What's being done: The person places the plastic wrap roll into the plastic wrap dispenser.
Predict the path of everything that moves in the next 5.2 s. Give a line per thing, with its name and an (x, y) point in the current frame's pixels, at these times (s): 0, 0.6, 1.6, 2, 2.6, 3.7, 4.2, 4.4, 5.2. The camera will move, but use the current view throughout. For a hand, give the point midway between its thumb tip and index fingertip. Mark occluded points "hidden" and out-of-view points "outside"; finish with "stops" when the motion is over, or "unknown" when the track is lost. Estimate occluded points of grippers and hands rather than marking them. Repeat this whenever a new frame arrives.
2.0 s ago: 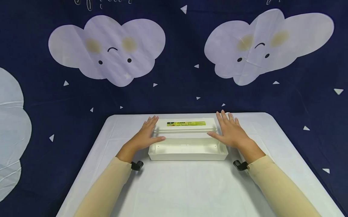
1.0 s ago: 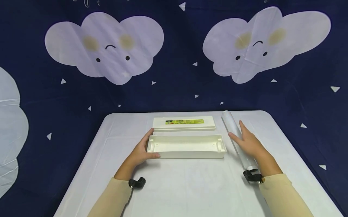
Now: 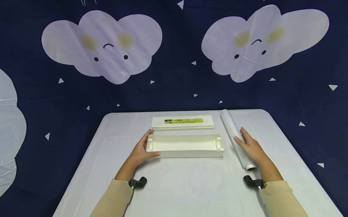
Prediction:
plastic wrap roll: (237, 137) (237, 137) (237, 137) (237, 137) (237, 135) (236, 132) (232, 130) (231, 129) (227, 129)
right hand: (239, 132) (238, 133) (237, 137) (238, 137) (240, 135) (238, 132) (234, 130) (233, 130) (230, 130)

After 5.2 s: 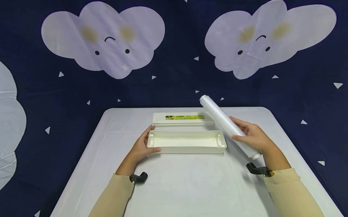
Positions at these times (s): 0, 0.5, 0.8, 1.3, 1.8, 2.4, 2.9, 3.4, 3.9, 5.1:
plastic wrap roll: (229, 126) (226, 128) (223, 130) (218, 132) (210, 135) (201, 138) (197, 139) (193, 139) (190, 140) (187, 140)
right hand: (231, 127) (229, 129) (226, 130) (221, 133) (214, 136) (206, 140) (202, 140) (198, 141) (196, 141) (192, 140)

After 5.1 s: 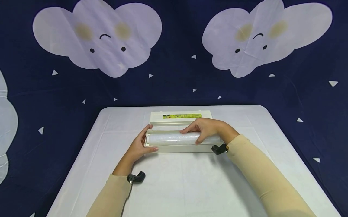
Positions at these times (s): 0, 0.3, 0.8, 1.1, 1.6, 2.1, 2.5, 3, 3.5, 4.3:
right hand: (190, 139) (190, 139) (191, 139) (191, 140) (191, 140) (190, 139) (190, 138) (199, 128) (214, 125) (217, 131)

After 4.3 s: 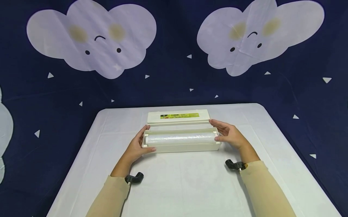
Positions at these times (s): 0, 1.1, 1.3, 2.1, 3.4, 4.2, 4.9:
left hand: (152, 137) (152, 137) (152, 137) (151, 137) (149, 132) (141, 117) (146, 116)

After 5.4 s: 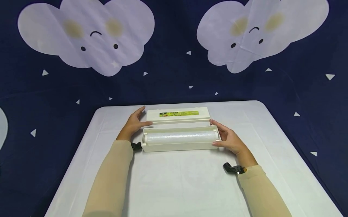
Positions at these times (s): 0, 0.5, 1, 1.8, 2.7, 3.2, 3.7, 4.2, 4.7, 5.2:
left hand: (149, 115) (153, 116) (152, 117) (151, 117) (148, 117) (146, 115) (146, 115) (145, 116) (146, 119) (146, 124)
right hand: (212, 133) (212, 133) (212, 133) (212, 133) (213, 133) (216, 128) (216, 115) (209, 113) (211, 113) (214, 119)

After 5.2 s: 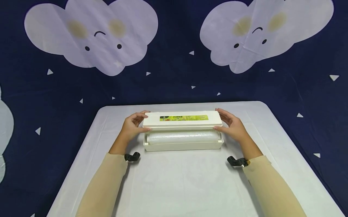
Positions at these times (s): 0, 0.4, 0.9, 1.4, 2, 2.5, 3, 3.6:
white dispenser lid with yellow-green label: (183, 119) (183, 126) (184, 131) (184, 133) stops
left hand: (149, 124) (148, 130) (149, 137) (149, 140) (149, 140) (150, 139) stops
right hand: (216, 119) (218, 126) (218, 130) (218, 132) stops

